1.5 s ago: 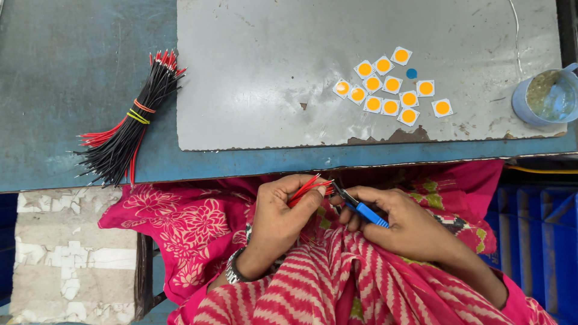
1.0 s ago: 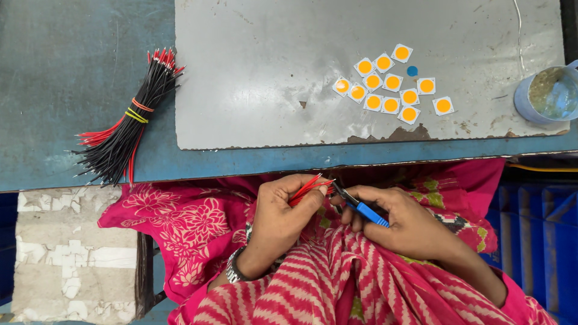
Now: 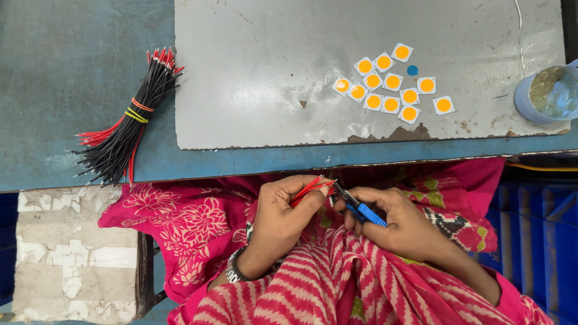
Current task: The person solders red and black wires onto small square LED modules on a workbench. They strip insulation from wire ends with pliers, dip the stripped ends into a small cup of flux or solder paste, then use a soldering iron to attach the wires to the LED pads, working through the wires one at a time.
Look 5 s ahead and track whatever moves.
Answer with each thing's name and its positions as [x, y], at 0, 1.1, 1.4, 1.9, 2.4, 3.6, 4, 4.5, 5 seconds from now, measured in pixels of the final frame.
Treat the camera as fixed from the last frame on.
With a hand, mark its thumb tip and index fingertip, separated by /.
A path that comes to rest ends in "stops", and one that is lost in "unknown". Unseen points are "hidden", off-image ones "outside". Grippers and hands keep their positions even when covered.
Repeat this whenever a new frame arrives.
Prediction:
small bunch of red wires: [308, 190] [315, 198] stops
left hand: [321, 192]/[331, 184] [323, 200]/[332, 183] [323, 201]/[333, 183] [321, 204]/[332, 186] [325, 197]/[333, 181] [323, 194]/[334, 188] [322, 198]/[333, 194] stops
right hand: [364, 225]/[339, 210] [374, 231]/[341, 204] [374, 230]/[341, 206] [374, 230]/[340, 208] [371, 227]/[346, 211] [375, 229]/[346, 208] [373, 230]/[346, 210] [374, 231]/[346, 209] [374, 230]/[351, 216]

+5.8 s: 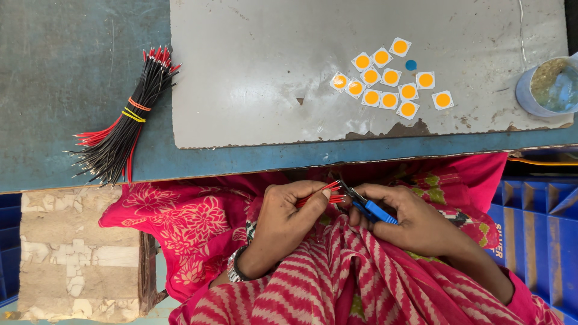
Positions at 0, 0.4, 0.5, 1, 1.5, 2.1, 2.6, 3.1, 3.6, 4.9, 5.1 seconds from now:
small bunch of red wires: [316, 194] [317, 194] [317, 194] [313, 187] [310, 189] [314, 192] [315, 194] [316, 195] [297, 192] [276, 183] [277, 184]
blue-handled cutting pliers: [367, 206] [365, 206] [364, 207] [367, 204] [365, 205] [365, 207] [364, 206] [364, 207] [360, 210] [335, 199] [336, 201]
left hand: [321, 195]/[335, 194] [323, 194]/[333, 192] [322, 195]/[333, 195] [312, 190]/[319, 200] [321, 190]/[328, 185] [324, 190]/[325, 175] [324, 191]/[326, 177] [326, 192]/[328, 178] [305, 192]/[309, 192] [289, 182]/[295, 180] [289, 184]/[298, 181]
right hand: [372, 228]/[349, 213] [370, 226]/[348, 213] [369, 228]/[347, 214] [371, 225]/[344, 205] [371, 227]/[343, 202] [373, 229]/[341, 202] [368, 225]/[338, 201] [368, 225]/[339, 203] [369, 230]/[335, 207] [345, 219]/[310, 191] [346, 222]/[312, 194]

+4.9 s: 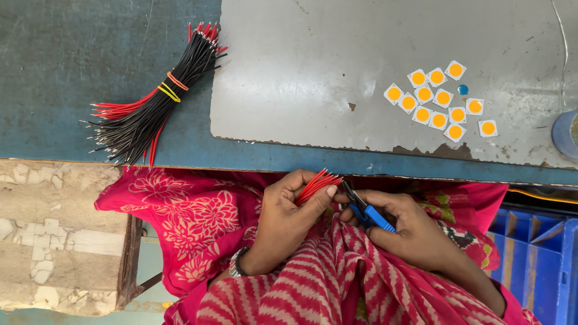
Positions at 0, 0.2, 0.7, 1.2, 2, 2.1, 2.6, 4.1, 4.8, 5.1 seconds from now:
small bunch of red wires: [313, 187] [315, 189] [318, 189] [316, 187] [323, 195] [323, 195] [322, 198] [322, 190] [434, 182] [437, 193]
blue-handled cutting pliers: [366, 210] [365, 212] [364, 214] [366, 217] [364, 214] [364, 214] [363, 216] outside [483, 15] [483, 15]
left hand: [329, 189]/[333, 186] [329, 190]/[336, 188] [333, 191]/[335, 186] [334, 192]/[336, 186] [337, 197]/[342, 186] [335, 198]/[342, 187] [334, 200]/[340, 190] [311, 199]/[329, 208] [431, 194]/[438, 190] [443, 207]/[445, 197]
right hand: [374, 232]/[341, 198] [375, 235]/[341, 201] [374, 236]/[343, 203] [377, 237]/[346, 205] [374, 235]/[345, 202] [374, 235]/[345, 203] [373, 234]/[344, 205] [467, 12]/outside [434, 194]/[418, 181] [440, 194]/[418, 184]

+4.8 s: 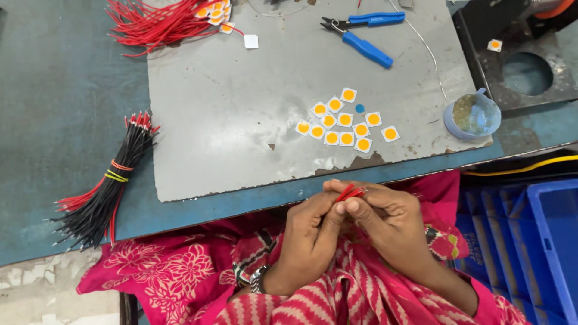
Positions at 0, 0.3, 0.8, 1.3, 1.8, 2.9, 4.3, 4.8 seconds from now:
small bunch of red wires: [347, 194] [360, 201] [375, 216] [396, 223] [396, 216] [380, 209] [384, 215] [381, 214]
left hand: [343, 206]/[351, 200] [359, 213]/[362, 204] [371, 229]/[372, 226] [396, 233]/[397, 228] [397, 227]/[401, 221] [378, 219]/[382, 222] [382, 229]/[387, 228] [381, 226]/[388, 228]
right hand: [350, 204]/[339, 196] [367, 200]/[351, 196] [380, 220]/[383, 194] [408, 217]/[403, 191] [398, 219]/[384, 210] [381, 212]/[366, 204] [387, 213]/[386, 195] [389, 210]/[385, 196]

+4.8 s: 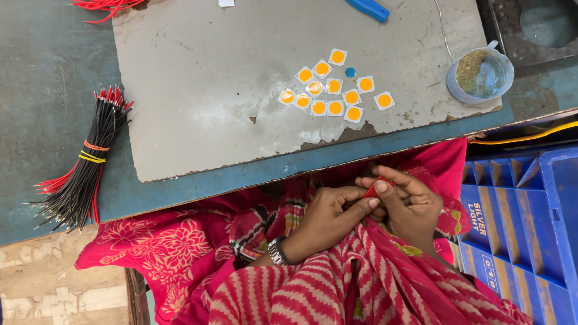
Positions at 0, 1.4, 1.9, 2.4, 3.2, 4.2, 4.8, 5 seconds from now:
small bunch of red wires: [374, 189] [403, 199] [337, 194] [399, 202] [397, 197] [395, 196] [392, 201] [389, 201]
small blue flux cup: [480, 75] [480, 75] [480, 75] [453, 169] [418, 184] [419, 182] [427, 181] [426, 182]
left hand: [373, 201]/[380, 204] [402, 213]/[385, 217] [332, 202]/[340, 216] [391, 208]/[384, 223] [390, 195]/[380, 218] [389, 193]/[380, 220] [384, 200]/[379, 223] [380, 200]/[377, 220]
right hand: [383, 184]/[380, 169] [421, 188]/[417, 174] [456, 109]/[570, 51] [423, 183]/[519, 154] [410, 199]/[475, 165] [416, 194]/[473, 154] [421, 190]/[500, 153] [419, 191]/[504, 152]

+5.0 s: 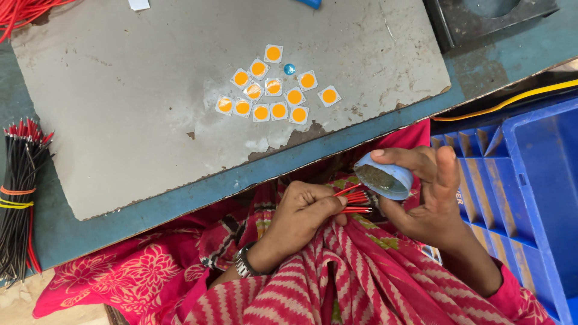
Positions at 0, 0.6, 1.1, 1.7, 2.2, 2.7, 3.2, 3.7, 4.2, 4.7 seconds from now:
small bunch of red wires: [350, 200] [337, 194] [330, 192] [343, 200] [341, 197] [337, 193] stops
small blue flux cup: [383, 176] [381, 183] [383, 189] [369, 184] [368, 184] [365, 188] [362, 189] [366, 185] [366, 183] [372, 179]
left hand: [341, 200]/[341, 221] [326, 193]/[330, 218] [320, 190]/[324, 216] [339, 203]/[325, 219] [336, 203]/[325, 216] [328, 199]/[329, 219] [329, 197]/[331, 219] [328, 197]/[329, 219] [329, 198]/[329, 220] [330, 200]/[325, 212]
right hand: [379, 185]/[446, 145] [377, 192]/[446, 150] [380, 195]/[442, 165] [367, 203]/[447, 155] [365, 203]/[450, 157] [360, 204]/[443, 168] [358, 203]/[440, 173] [360, 201]/[444, 167] [360, 200]/[445, 164] [366, 196]/[455, 155]

